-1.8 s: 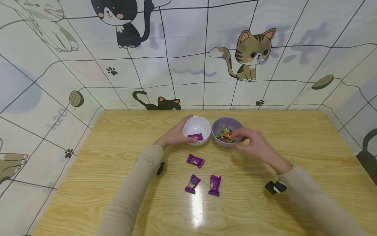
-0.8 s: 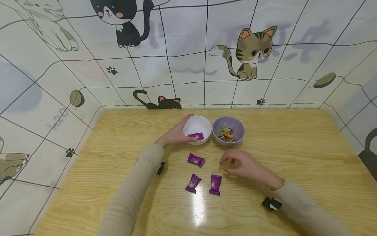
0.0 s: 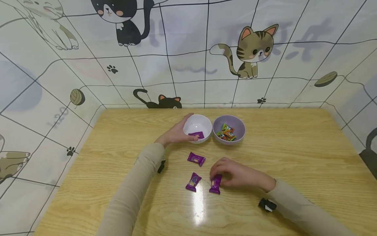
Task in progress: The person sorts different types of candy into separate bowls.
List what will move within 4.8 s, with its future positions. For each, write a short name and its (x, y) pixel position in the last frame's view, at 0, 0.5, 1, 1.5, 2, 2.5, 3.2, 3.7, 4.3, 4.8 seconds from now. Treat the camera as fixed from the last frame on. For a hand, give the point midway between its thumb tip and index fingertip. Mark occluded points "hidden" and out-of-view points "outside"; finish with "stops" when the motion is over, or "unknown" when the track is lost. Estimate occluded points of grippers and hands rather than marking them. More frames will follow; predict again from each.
purple wrapped candy: (216, 184) (216, 184) (215, 181) (216, 171) (218, 157) (218, 147) (216, 140) (211, 133) (202, 129) (198, 131)
right hand: (218, 182) (218, 184) (218, 182) (219, 172) (221, 158) (221, 148) (216, 136) (213, 127) (205, 120) (209, 133)

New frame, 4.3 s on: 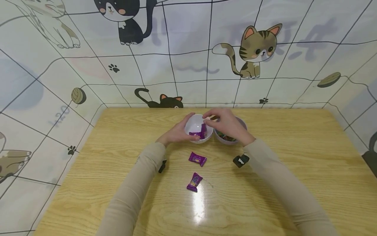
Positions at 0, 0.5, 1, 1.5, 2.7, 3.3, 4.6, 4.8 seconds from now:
right hand: (206, 120) (211, 133) (208, 146) (207, 153) (200, 158) (199, 160) (203, 161) (203, 160)

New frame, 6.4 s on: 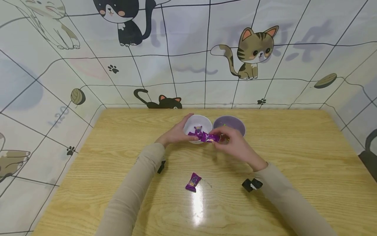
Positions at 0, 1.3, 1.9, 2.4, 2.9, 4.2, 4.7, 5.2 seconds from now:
purple wrapped candy: (211, 138) (204, 135) stops
purple wrapped candy: (193, 182) (193, 182) (193, 182) (193, 182) (193, 182) (194, 178) (198, 171) (203, 160)
right hand: (213, 139) (209, 127) (215, 141) (210, 156) (202, 170) (198, 177) (202, 171) (207, 160)

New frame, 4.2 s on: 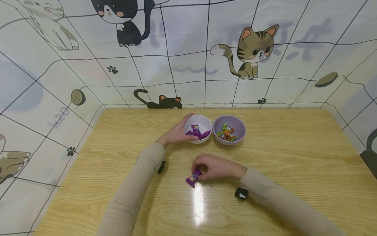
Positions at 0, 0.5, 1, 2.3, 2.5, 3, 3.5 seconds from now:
purple wrapped candy: (194, 178) (198, 171) (203, 160) (212, 128) (211, 125) (207, 121) (202, 125)
right hand: (198, 177) (203, 171) (207, 160) (217, 128) (216, 126) (210, 120) (213, 121)

